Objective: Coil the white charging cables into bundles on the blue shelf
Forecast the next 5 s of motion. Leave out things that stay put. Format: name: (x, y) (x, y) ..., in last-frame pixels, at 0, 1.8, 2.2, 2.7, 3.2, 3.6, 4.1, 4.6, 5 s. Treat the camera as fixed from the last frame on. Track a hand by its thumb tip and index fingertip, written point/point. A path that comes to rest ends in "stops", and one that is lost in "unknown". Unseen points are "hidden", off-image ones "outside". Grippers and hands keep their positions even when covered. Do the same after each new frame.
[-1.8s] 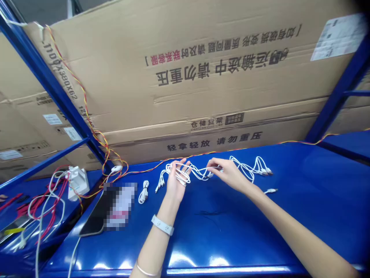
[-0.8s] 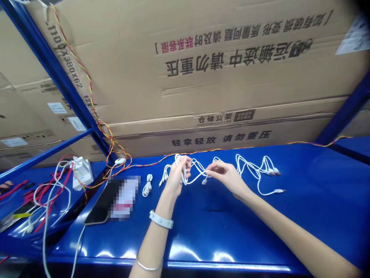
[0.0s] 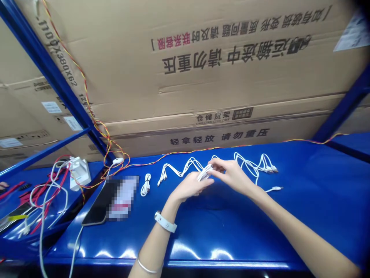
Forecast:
white charging cable: (204, 173) (178, 159) (202, 170) (201, 167) (204, 166) stops
black twist tie: hidden (203, 209) (208, 173) hidden hidden hidden (208, 171) stops
left hand: (213, 180)/(212, 184) (184, 159)/(183, 165) (208, 170)/(205, 178) (205, 166)/(205, 176) (206, 168)/(208, 176) (206, 168)/(208, 177) (206, 167)/(209, 175) (204, 165)/(206, 175) (207, 167)/(210, 172)
right hand: (209, 171)/(208, 170) (214, 204)/(212, 208) (211, 172)/(212, 174) (205, 170)/(207, 173) (207, 172)/(206, 174) (209, 172)/(207, 175) (209, 168)/(209, 173) stops

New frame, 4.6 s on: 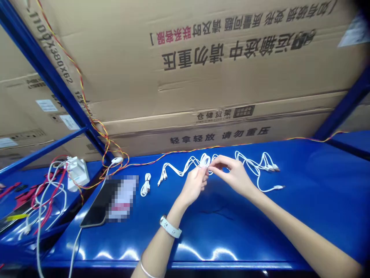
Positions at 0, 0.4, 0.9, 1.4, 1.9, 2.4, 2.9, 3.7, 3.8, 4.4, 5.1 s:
white charging cable: (205, 164) (205, 163) (203, 163) (206, 163) (218, 173) (211, 166) (207, 166) (208, 171) (208, 169) (205, 170) (211, 170)
right hand: (210, 167)/(210, 169) (208, 168)/(210, 172) (208, 168)/(209, 170) (209, 171)/(210, 176) (215, 170)/(206, 162) (216, 168)/(213, 176) (215, 172)/(211, 177) (207, 177)/(209, 183) (207, 176)/(208, 181) (207, 174)/(204, 175) (213, 175)/(214, 172)

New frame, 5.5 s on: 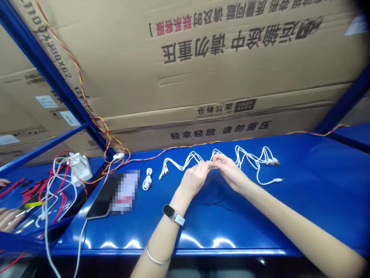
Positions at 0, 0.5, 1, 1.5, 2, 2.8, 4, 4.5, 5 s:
white charging cable: (212, 164) (211, 163) (160, 159) (151, 168) hidden hidden (150, 173) stops
white charging cable: hidden hidden hidden hidden (210, 163) (199, 162) (186, 166) (194, 165) (185, 165)
left hand: (210, 170)/(210, 166) (208, 167)/(205, 167) (161, 164)/(161, 164) (154, 169)/(149, 168) (164, 165)/(164, 168) (174, 146)/(168, 153) (181, 152)/(183, 157) (206, 164)/(202, 157) (178, 152)/(184, 153)
right hand: (211, 164)/(216, 164) (210, 160)/(215, 158) (208, 164)/(208, 154) (212, 168)/(210, 165) (211, 169)/(210, 169) (211, 164)/(206, 162) (225, 156)/(222, 156) (208, 164)/(203, 163) (216, 160)/(216, 163)

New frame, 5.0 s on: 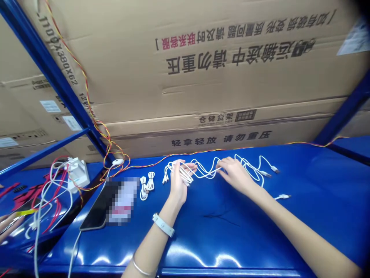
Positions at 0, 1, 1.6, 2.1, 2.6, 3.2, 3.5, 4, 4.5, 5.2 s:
white charging cable: (186, 174) (205, 185) (205, 184) (201, 168) (201, 170) (202, 172) (201, 171) (204, 172) (223, 191) (206, 174)
black twist tie: hidden hidden hidden hidden (223, 191) (205, 176) (204, 177) (204, 176) (217, 191) (204, 180)
left hand: (179, 161)/(185, 162) (220, 190)/(216, 182) (216, 191)/(213, 185) (203, 174)/(201, 178) unknown
right hand: (218, 169)/(218, 172) (211, 180)/(207, 177) (206, 175)/(207, 180) (213, 175)/(208, 172) (223, 196)/(225, 199) (206, 177)/(206, 179) (206, 179)/(205, 179) (209, 175)/(209, 175) (207, 180)/(207, 184) (208, 184)/(212, 189)

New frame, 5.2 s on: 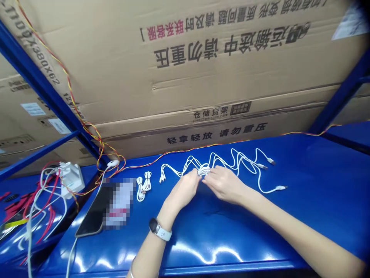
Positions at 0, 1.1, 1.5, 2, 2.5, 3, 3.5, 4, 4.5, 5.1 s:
white charging cable: (203, 171) (210, 182) (220, 187) (208, 170) (200, 171) (201, 179) (204, 190) (211, 185) (199, 171) (151, 172)
left hand: (201, 176)/(200, 181) (210, 186)/(208, 184) (209, 186)/(212, 185) (205, 177)/(206, 173) (204, 171)/(205, 171) (206, 176)/(208, 179) (211, 189)/(211, 188) (213, 189)/(213, 188) (195, 175)/(196, 176) (149, 175)/(148, 173)
right hand: (205, 181)/(209, 185) (208, 178)/(219, 187) (210, 180)/(222, 193) (206, 173)/(206, 176) (207, 174)/(205, 177) (207, 175)/(205, 178) (208, 182)/(207, 185) (213, 187)/(206, 181) (205, 173)/(205, 164) (210, 172)/(207, 166)

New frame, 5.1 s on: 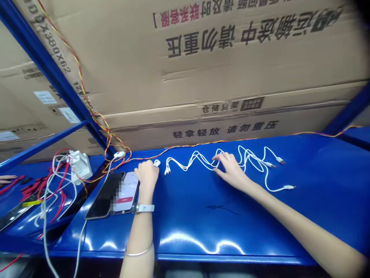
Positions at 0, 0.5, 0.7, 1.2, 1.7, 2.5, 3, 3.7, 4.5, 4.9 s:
white charging cable: (211, 165) (211, 165) (211, 165) (209, 165) (204, 161) (189, 171) (193, 165) (188, 168) (194, 171) (189, 169)
left hand: (154, 167)/(153, 165) (168, 162)/(164, 164) (166, 163)/(165, 164) (164, 164)/(165, 167) (167, 155)/(166, 157) unknown
right hand: (216, 168)/(212, 161) (213, 170)/(210, 163) (213, 171)/(209, 163) (214, 171)/(209, 164) (216, 169)/(215, 170) (216, 159)/(214, 163) (216, 160)/(213, 149) (213, 177)/(214, 171) (210, 177)/(211, 180) (215, 169)/(213, 169)

